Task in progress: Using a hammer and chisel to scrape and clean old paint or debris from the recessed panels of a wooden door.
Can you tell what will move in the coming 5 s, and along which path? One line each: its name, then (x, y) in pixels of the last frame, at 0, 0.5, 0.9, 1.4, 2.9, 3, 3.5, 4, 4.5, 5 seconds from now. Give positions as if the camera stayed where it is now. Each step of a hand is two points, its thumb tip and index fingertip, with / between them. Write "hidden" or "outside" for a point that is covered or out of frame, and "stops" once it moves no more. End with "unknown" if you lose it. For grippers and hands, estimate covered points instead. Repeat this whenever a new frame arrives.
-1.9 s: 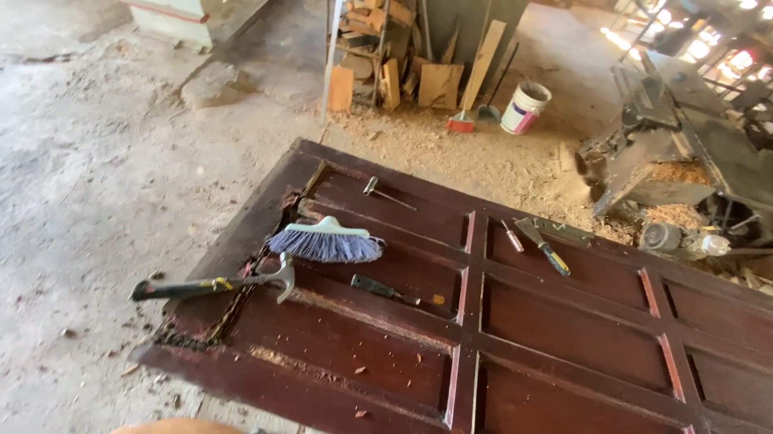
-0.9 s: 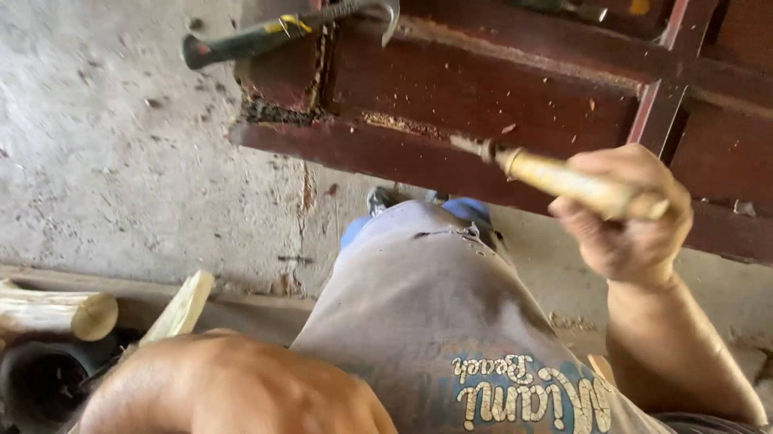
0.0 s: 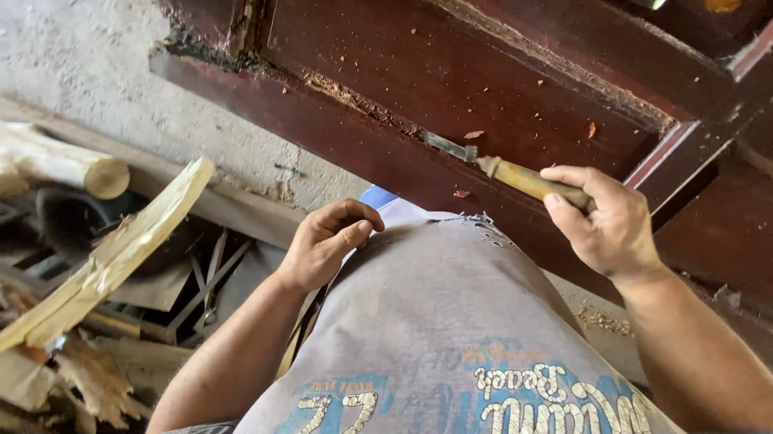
wooden-handled chisel: (507, 172) (508, 178) (467, 166) (467, 172) (503, 188) (493, 184) (492, 180) (488, 187) (492, 188) (470, 177)
left hand: (368, 223)/(378, 226) (384, 233)/(392, 237) (378, 238)/(385, 236) (370, 242)/(380, 245) (373, 249)/(381, 250) (375, 248)/(383, 249) (378, 246)/(388, 244) (380, 247)/(389, 241) (379, 248)/(387, 244) (375, 248)/(383, 244)
right hand: (554, 195)/(548, 175) (544, 204)/(536, 176) (501, 195)/(490, 174) (501, 197)/(494, 171) (537, 221)/(534, 188) (524, 212)/(518, 181) (527, 211)/(517, 184) (521, 226)/(510, 190) (523, 219)/(512, 185) (502, 212)/(494, 181)

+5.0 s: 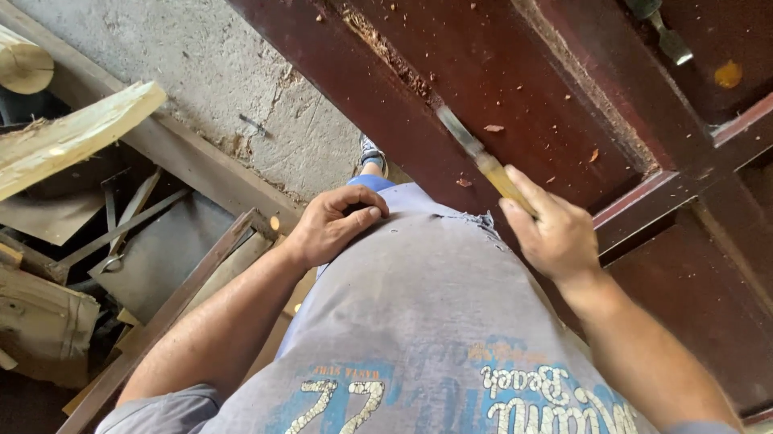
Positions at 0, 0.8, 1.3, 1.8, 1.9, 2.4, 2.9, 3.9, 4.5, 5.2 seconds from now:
wooden-handled chisel: (488, 164) (484, 163) (480, 161) (448, 125) (444, 122) (456, 136) (452, 132) (456, 138) (444, 123) (417, 95)
left hand: (379, 209)/(387, 207) (359, 196)/(366, 196) (353, 194)/(360, 194) (339, 192)/(346, 193) (336, 196)/(344, 195) (342, 194)/(351, 192) (333, 194)/(342, 189) (336, 199)/(346, 195) (325, 196)/(334, 192) (335, 193)/(344, 190)
right hand: (509, 205)/(511, 173) (506, 205)/(509, 169) (500, 206)/(502, 169) (472, 169)/(470, 133) (466, 163)/(464, 127) (481, 185)/(493, 146) (485, 181)/(469, 151) (480, 183)/(476, 150) (466, 168)/(461, 137) (440, 143)/(434, 105)

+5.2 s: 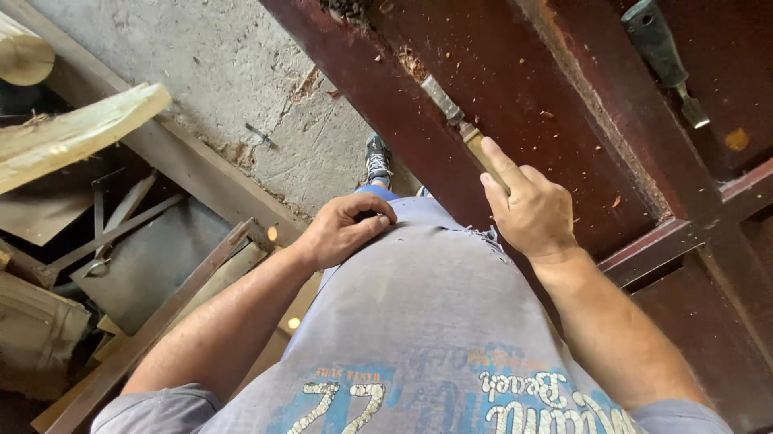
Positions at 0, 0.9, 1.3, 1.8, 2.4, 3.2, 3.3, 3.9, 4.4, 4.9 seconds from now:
wooden-handled chisel: (471, 134) (469, 127) (449, 111) (478, 141) (472, 141) (487, 161) (500, 175) (495, 159) (485, 147) (488, 144)
left hand: (387, 221)/(395, 218) (378, 220)/(387, 217) (369, 222)/(377, 218) (368, 219)/(375, 217) (378, 223)/(387, 222) (375, 226)/(384, 224) (379, 225)/(386, 222) (387, 227)/(396, 226) (386, 222)/(395, 221) (376, 209)/(385, 208)
right hand: (489, 180)/(487, 145) (486, 172)/(484, 140) (461, 151)/(458, 114) (494, 183)/(492, 149) (491, 186)/(486, 154) (501, 204)/(496, 171) (517, 217)/(513, 188) (509, 197)/(509, 165) (507, 191)/(504, 162) (508, 185)/(505, 156)

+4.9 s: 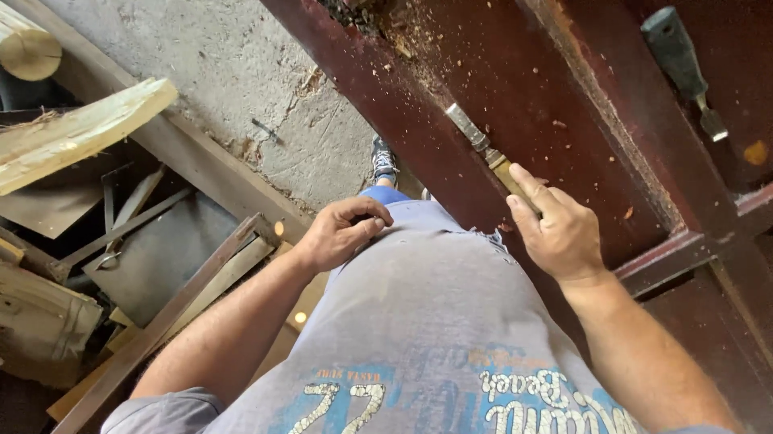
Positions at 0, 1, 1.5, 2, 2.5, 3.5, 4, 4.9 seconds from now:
wooden-handled chisel: (495, 159) (435, 96) (402, 67) (432, 126) (460, 118) (388, 6) outside outside
left hand: (382, 223)/(391, 222) (370, 222)/(378, 221) (345, 214)/(353, 212) (366, 192)/(381, 184) (436, 158)/(436, 143) (359, 11)/(393, 2) outside outside
right hand: (514, 201)/(512, 171) (454, 138)/(450, 104) (422, 112)/(421, 77) (456, 199)/(473, 149) (469, 218)/(477, 184) (543, 200)/(558, 201) stops

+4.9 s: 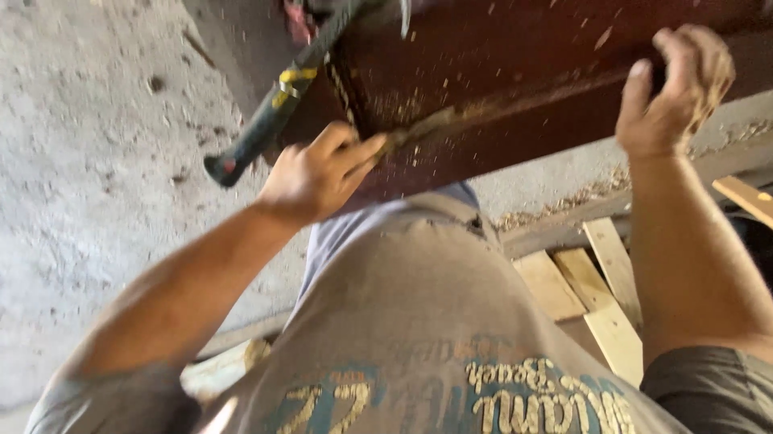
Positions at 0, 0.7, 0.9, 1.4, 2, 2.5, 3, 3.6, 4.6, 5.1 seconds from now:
wooden-handled chisel: (386, 142) (391, 142) (397, 140) (407, 139) (393, 139) (418, 130) (409, 134) (364, 153) (394, 139) (429, 130)
left hand: (371, 163)/(379, 138) (376, 163)/(383, 138) (379, 161)/(394, 137) (393, 163)/(399, 133) (384, 159)/(391, 134) (406, 147)/(413, 123) (399, 156)/(404, 128) (341, 181)/(336, 151) (374, 157)/(381, 131) (412, 150)/(418, 123)

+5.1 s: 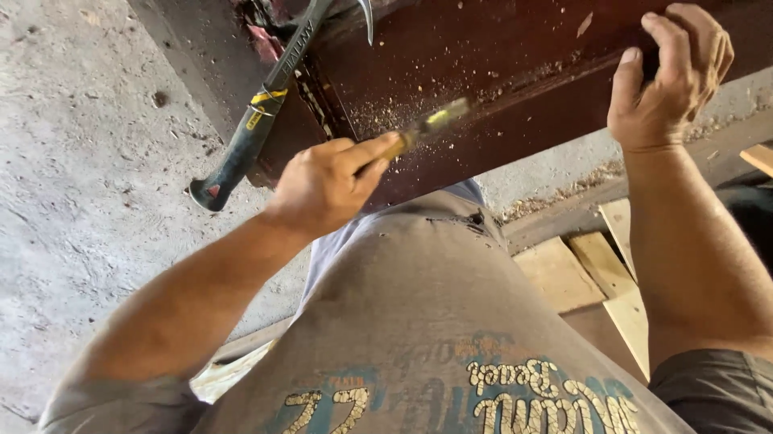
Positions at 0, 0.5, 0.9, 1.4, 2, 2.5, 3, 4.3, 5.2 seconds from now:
wooden-handled chisel: (401, 142) (388, 144) (394, 144) (399, 145) (396, 148) (414, 139) (421, 146) (342, 177) (347, 182)
claw hammer with black and yellow grip: (269, 95) (269, 95) (269, 95) (269, 95) (269, 95) (269, 95) (269, 95) (273, 97) (287, 335)
left hand: (384, 164)/(390, 136) (371, 164)/(379, 135) (375, 168)/(383, 134) (378, 169)/(388, 140) (381, 171)/(389, 140) (402, 169)/(412, 134) (407, 171)/(418, 135) (269, 156)/(235, 112) (323, 369)/(322, 366)
right hand: (635, 48)/(641, 23) (640, 41)/(646, 19) (635, 51)/(641, 26) (638, 51)/(644, 26) (640, 51)/(644, 26) (634, 51)/(640, 26) (617, 55)/(638, 22) (324, 193)/(320, 184) (314, 193)/(317, 190)

